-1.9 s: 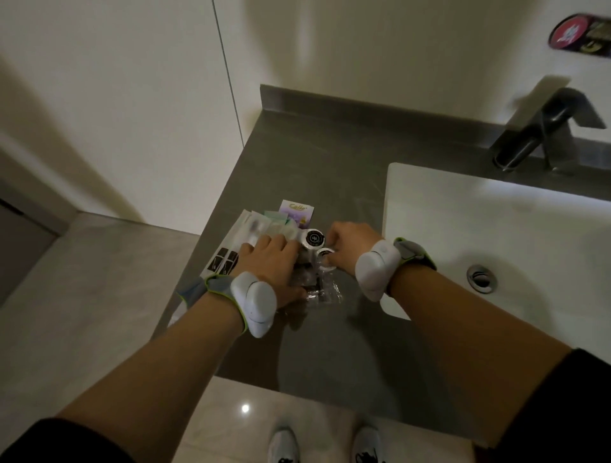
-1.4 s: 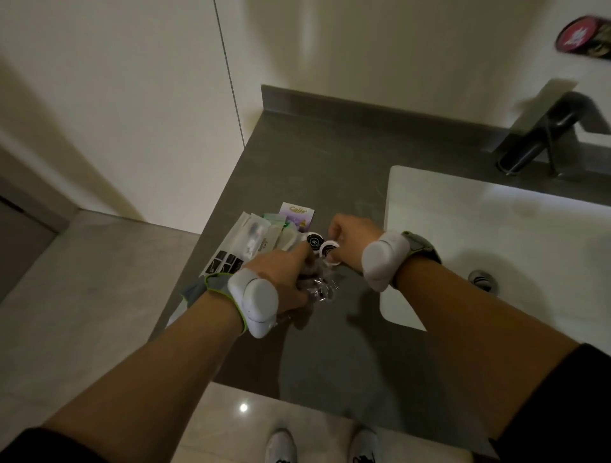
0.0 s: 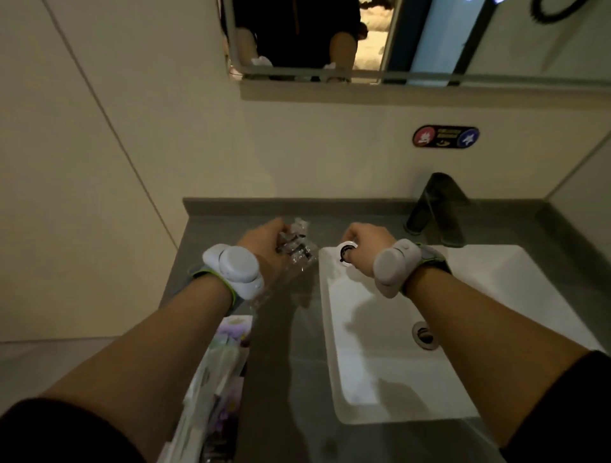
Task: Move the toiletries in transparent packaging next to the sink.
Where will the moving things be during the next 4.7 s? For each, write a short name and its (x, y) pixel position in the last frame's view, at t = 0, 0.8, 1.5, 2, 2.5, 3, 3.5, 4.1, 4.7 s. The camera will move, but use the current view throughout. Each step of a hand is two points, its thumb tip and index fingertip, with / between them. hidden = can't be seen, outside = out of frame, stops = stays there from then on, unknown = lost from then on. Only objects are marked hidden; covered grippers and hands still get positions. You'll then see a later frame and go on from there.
razors in clear wrappers: (294, 248) (335, 226) (337, 226) (345, 224) (347, 223) (348, 224) (344, 221) (344, 220) (346, 228)
pair of round black-and-white containers: (347, 253) (377, 226) (381, 230) (377, 228) (383, 227) stops
left hand: (297, 251)/(290, 230) (327, 235)/(327, 224) (327, 232)/(331, 221) (337, 230)/(338, 220) (342, 229)/(343, 217) (336, 226)/(342, 215) (335, 228)/(339, 211) (334, 230)/(337, 204) (335, 246)/(341, 216)
right hand: (347, 250)/(342, 247) (382, 223)/(387, 217) (383, 228)/(390, 221) (375, 224)/(378, 222) (356, 233)/(355, 229) (361, 232)/(356, 228) (352, 218)/(355, 208) (359, 218)/(350, 212) (373, 224)/(369, 220)

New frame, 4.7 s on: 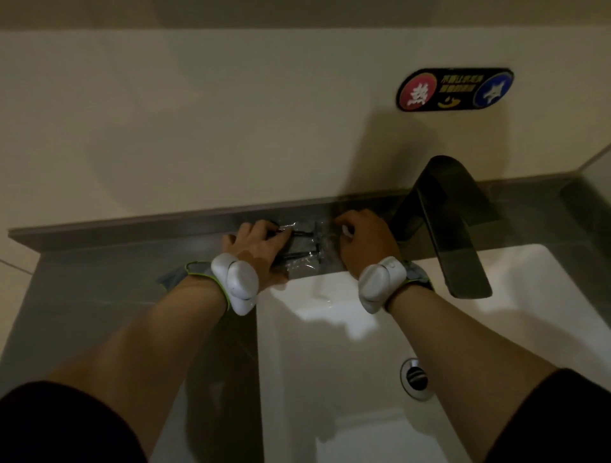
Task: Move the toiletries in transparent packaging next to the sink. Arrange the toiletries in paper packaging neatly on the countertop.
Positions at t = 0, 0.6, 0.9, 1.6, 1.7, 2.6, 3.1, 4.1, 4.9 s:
left hand: (287, 273)/(293, 224) (286, 265)/(307, 232) (287, 263)/(308, 227) (265, 255)/(280, 226) (254, 255)/(267, 228) outside outside outside outside
right hand: (342, 235)/(335, 226) (332, 243)/(323, 230) (333, 245)/(327, 227) (327, 246)/(325, 231) (321, 246)/(319, 230) outside/(163, 439) outside outside outside

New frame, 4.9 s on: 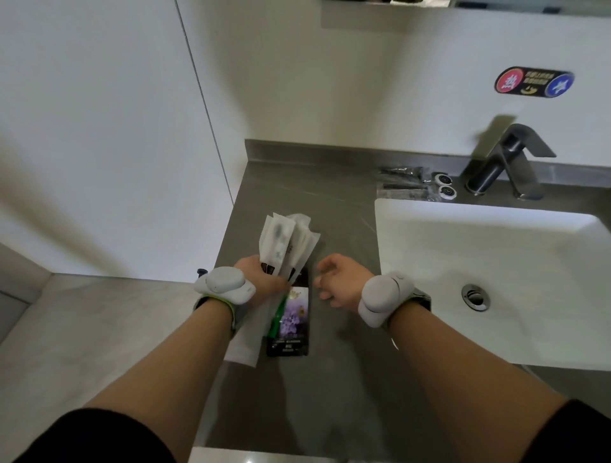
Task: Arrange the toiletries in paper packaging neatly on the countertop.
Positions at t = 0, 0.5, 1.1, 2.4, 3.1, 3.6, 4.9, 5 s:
purple floral sachet strip: (293, 313) (291, 243) (353, 152) (351, 165) (348, 137) stops
green sachet strip: (278, 315) (264, 238) (335, 130) (321, 161) (324, 160) (325, 174) stops
comb in white wrapper with black label: (302, 260) (293, 187) (332, 133) (319, 164) (320, 168) (292, 174) stops
comb in white wrapper with printed text: (291, 250) (282, 176) (315, 123) (311, 159) (312, 163) (289, 168) stops
toothbrush in white wrapper: (266, 277) (251, 207) (297, 147) (298, 181) (299, 189) (278, 196) stops
toothbrush in white wrapper: hidden hidden (285, 171) (286, 189) (288, 194) (267, 198) stops
left hand: (291, 285)/(282, 281) (290, 210)/(282, 193) (319, 149)/(314, 136) (314, 169)/(304, 168) (316, 179)/(305, 175) (292, 184)/(280, 177) (293, 187)/(280, 182) (294, 188)/(281, 182)
right hand: (318, 279)/(315, 271) (301, 208)/(303, 210) (337, 146)/(334, 146) (345, 196)/(340, 192) (318, 176)/(319, 177) (333, 186)/(333, 191) (341, 188)/(334, 182) (341, 191)/(338, 186)

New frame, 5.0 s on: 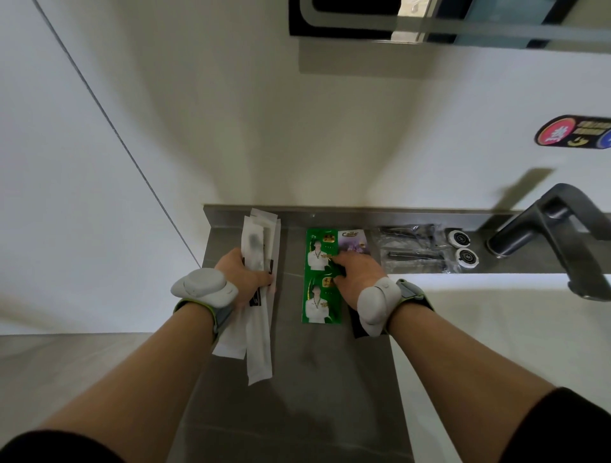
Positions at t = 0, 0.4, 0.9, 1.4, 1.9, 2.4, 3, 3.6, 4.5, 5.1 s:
green sachet strip: (322, 276) (323, 275) (322, 276) (318, 257) stops
comb in white wrapper with black label: (272, 265) (274, 268) (273, 266) (280, 260) (284, 272) (286, 280) stops
comb in white wrapper with printed text: (268, 248) (270, 251) (270, 250) (263, 241) (232, 254) (238, 256) (253, 263) (251, 269) (261, 243) (257, 267)
toothbrush in white wrapper: (255, 298) (257, 300) (258, 298) (254, 292) (225, 295) (227, 294) (233, 299) (226, 299) (224, 293) (225, 306)
toothbrush in white wrapper: (240, 304) (242, 306) (243, 304) (236, 302) (208, 304) (212, 304) (215, 306) (210, 307) (206, 305) (209, 318)
left hand: (273, 274)/(255, 261) (276, 276)/(256, 263) (275, 275)/(257, 262) (272, 266)/(265, 252) (238, 269)/(233, 260) (238, 264)/(231, 257) (250, 272)/(247, 262) (244, 271)/(238, 264) (243, 254)/(246, 256) (258, 267)/(251, 275)
right hand: (337, 273)/(331, 259) (338, 271)/(333, 255) (328, 267)/(320, 253) (283, 265)/(289, 268) (288, 261)/(291, 273) (286, 271)/(278, 264) (254, 255)/(254, 256) (287, 242)/(280, 236) (270, 223)/(266, 231) (276, 242)/(271, 239)

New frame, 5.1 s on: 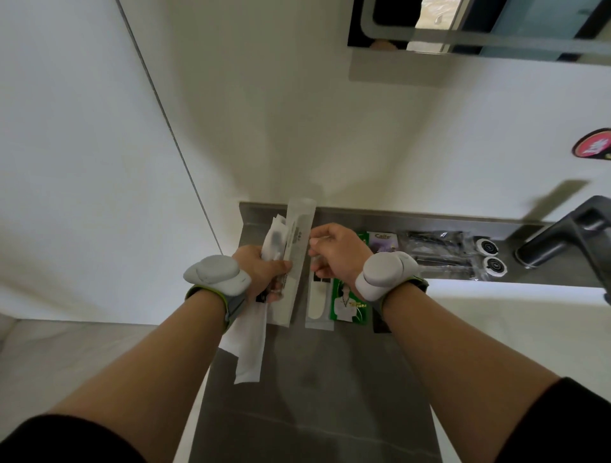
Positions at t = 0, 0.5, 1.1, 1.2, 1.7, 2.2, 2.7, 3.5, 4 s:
comb in white wrapper with printed text: (292, 262) (300, 275) stops
toothbrush in white wrapper: (261, 298) (277, 297) (259, 295) (261, 298) (261, 300) (258, 286) (250, 276) (276, 280) (276, 280)
toothbrush in white wrapper: (245, 307) (265, 305) (246, 307) (247, 307) (247, 308) (241, 294) (234, 286) (244, 290) (246, 289)
left hand: (292, 262)/(286, 269) (293, 269)/(288, 278) (275, 263)/(266, 270) (279, 267)/(271, 273) (285, 274)/(281, 280) (266, 256)/(269, 255) (265, 243)/(251, 240) (254, 262)/(242, 256) (246, 284)/(250, 251)
right hand: (311, 238)/(305, 236) (335, 254)/(325, 247) (305, 274)/(293, 271) (304, 273)/(292, 269) (307, 267)/(293, 262) (270, 248)/(267, 256) (254, 280)/(255, 276) (282, 271)/(285, 274) (271, 270)/(269, 259)

